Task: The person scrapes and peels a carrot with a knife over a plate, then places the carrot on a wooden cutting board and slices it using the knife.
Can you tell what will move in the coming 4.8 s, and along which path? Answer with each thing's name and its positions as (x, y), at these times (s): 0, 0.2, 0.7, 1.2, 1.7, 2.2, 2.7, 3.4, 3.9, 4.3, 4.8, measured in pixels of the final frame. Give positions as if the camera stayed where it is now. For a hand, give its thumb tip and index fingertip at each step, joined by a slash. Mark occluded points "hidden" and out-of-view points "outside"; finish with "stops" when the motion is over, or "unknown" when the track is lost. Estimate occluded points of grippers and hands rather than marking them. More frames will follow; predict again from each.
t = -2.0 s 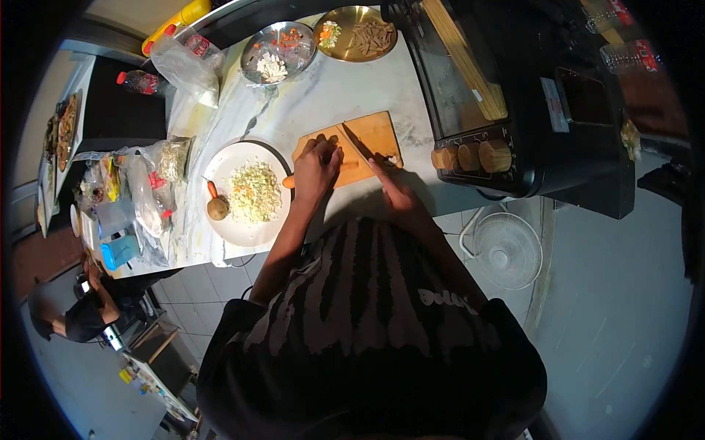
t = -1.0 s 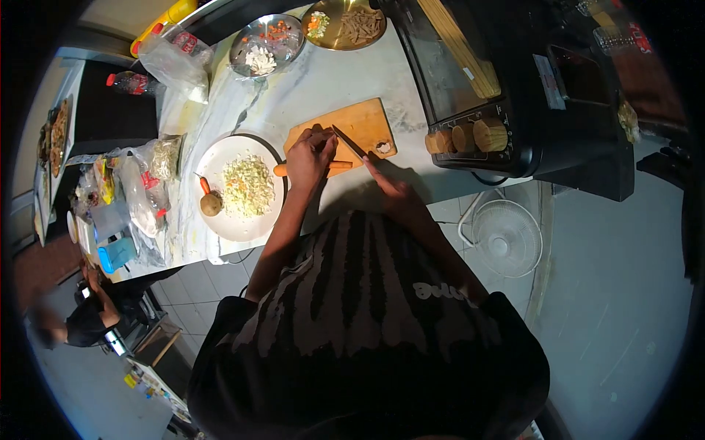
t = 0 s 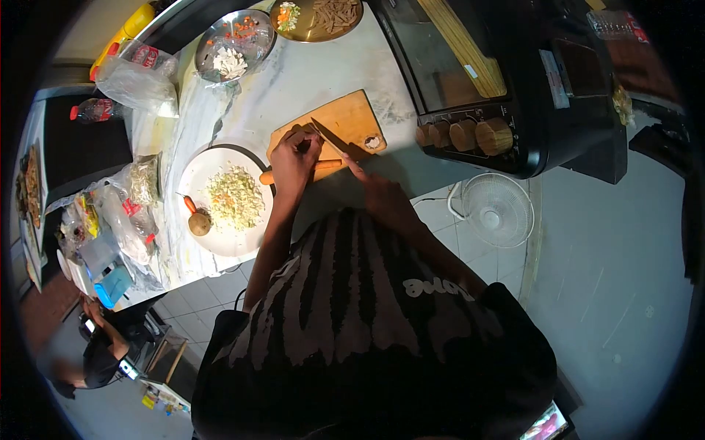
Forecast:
kitchen knife: (335, 145) (336, 144) (335, 143) (334, 143) (333, 141) (332, 142) (334, 139) (339, 148) (276, 170) (242, 202) (344, 144)
small garlic clove: (308, 129) (309, 129) (308, 127) (310, 128) (308, 126) (306, 127) (303, 124) (316, 131) (240, 157) (205, 209) hidden
left hand: (318, 136)/(313, 133) (318, 134)/(312, 133) (318, 133)/(313, 133) (320, 134)/(313, 132) (316, 134)/(313, 134) (318, 134)/(313, 132) (318, 134)/(312, 134) (319, 134)/(316, 129) (243, 158)/(239, 155) (207, 212)/(201, 205) (324, 148)/(316, 145)
right hand: (369, 188)/(350, 152) (369, 186)/(350, 152) (363, 188)/(349, 149) (359, 189)/(347, 151) (355, 188)/(346, 149) (362, 187)/(346, 150) (363, 176)/(349, 147) (366, 174)/(356, 152) (311, 182)/(287, 157) (294, 197)/(259, 188) (378, 165)/(361, 138)

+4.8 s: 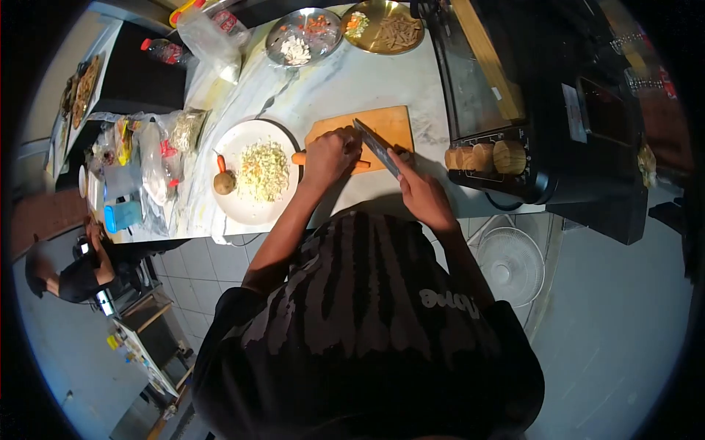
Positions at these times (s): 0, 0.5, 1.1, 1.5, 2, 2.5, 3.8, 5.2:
kitchen knife: (377, 147) (378, 151) (357, 139) (416, 154) (392, 146) (377, 147) (374, 141) (370, 141)
left hand: (358, 148)/(352, 143) (336, 138)/(329, 139) (279, 148)/(272, 134) (371, 126)/(378, 119) (372, 130)/(372, 124) (360, 128)/(362, 124) (359, 126)/(357, 122) (356, 125)/(354, 121)
right hand: (402, 175)/(393, 146) (399, 178)/(389, 149) (360, 164)/(369, 136) (412, 192)/(427, 159) (402, 190)/(404, 163) (388, 188)/(389, 160) (386, 184)/(384, 156) (389, 185)/(383, 150)

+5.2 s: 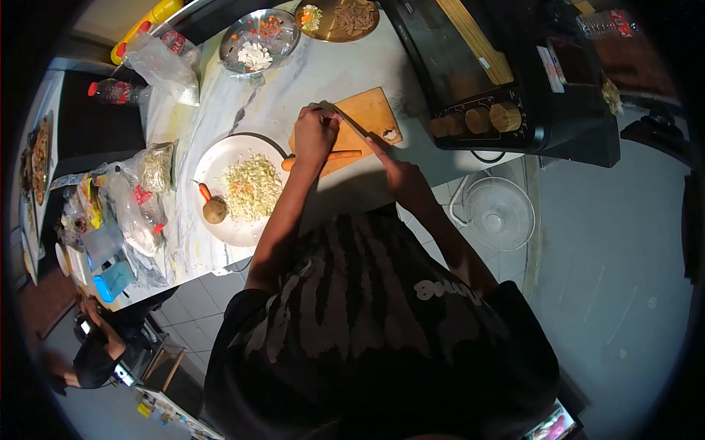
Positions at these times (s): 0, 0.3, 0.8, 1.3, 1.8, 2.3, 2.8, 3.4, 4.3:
kitchen knife: (357, 129) (359, 129) (358, 129) (360, 134) (339, 138) (286, 182) (281, 185) (263, 182) (368, 135)
left hand: (338, 116)/(334, 113) (335, 117)/(333, 113) (335, 117)/(333, 112) (338, 117)/(336, 113) (315, 125)/(312, 120) (250, 175)/(246, 173) (248, 182)/(244, 177) (228, 183)/(223, 185) (349, 118)/(346, 112)
right hand: (386, 167)/(372, 135) (385, 163)/(374, 133) (384, 159)/(375, 132) (381, 160)/(375, 133) (365, 162)/(352, 134) (308, 195)/(283, 169) (304, 198)/(281, 172) (316, 194)/(283, 181) (388, 163)/(383, 144)

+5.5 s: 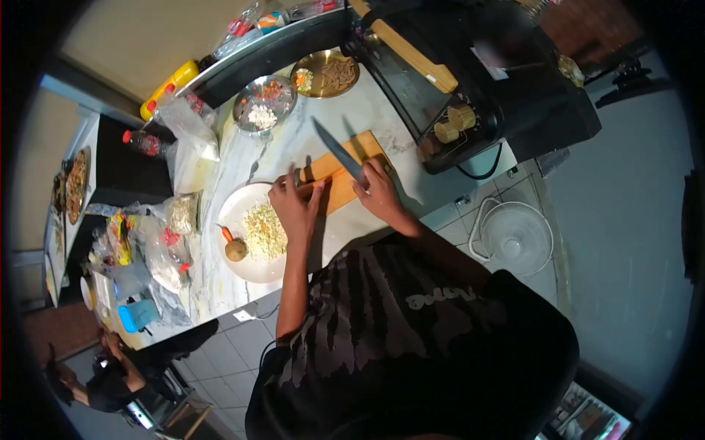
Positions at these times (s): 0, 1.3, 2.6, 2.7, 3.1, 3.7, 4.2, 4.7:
kitchen knife: (344, 155) (442, 220) (492, 228) (500, 230) (497, 226) (462, 204) (399, 206) (363, 157)
long orange carrot: (315, 186) (315, 186) (315, 186) (315, 186) (315, 186) (315, 186) (315, 186) (326, 176)
left hand: (316, 180)/(295, 163) (577, 136)/(582, 99) (522, 261)/(523, 272) (520, 261)/(521, 272) (513, 261)/(517, 270) (490, 242)/(496, 254) (387, 202)/(405, 204) (331, 190)/(329, 172)
right hand: (353, 179)/(362, 168) (445, 244)/(447, 239) (493, 270)/(490, 267) (501, 270)/(498, 269) (500, 271)/(498, 268) (471, 248)/(469, 247) (401, 220)/(405, 212) (372, 192)/(372, 166)

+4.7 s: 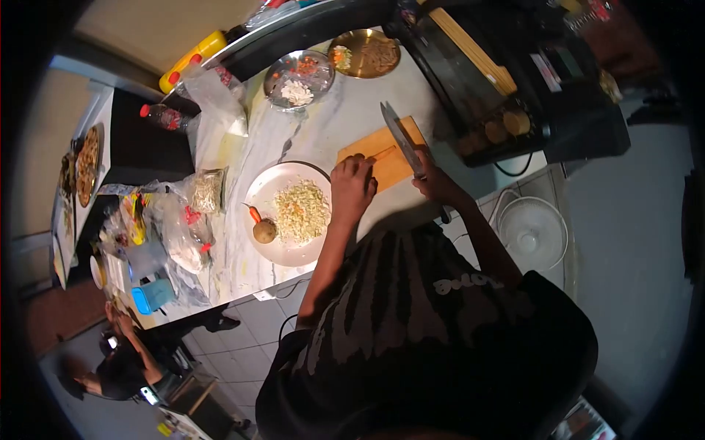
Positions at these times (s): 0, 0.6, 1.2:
left hand: (372, 176)/(372, 158) (382, 164)/(388, 150) (389, 157)/(385, 148)
right hand: (411, 180)/(412, 153) (418, 166)/(417, 140) (423, 174)/(421, 152)

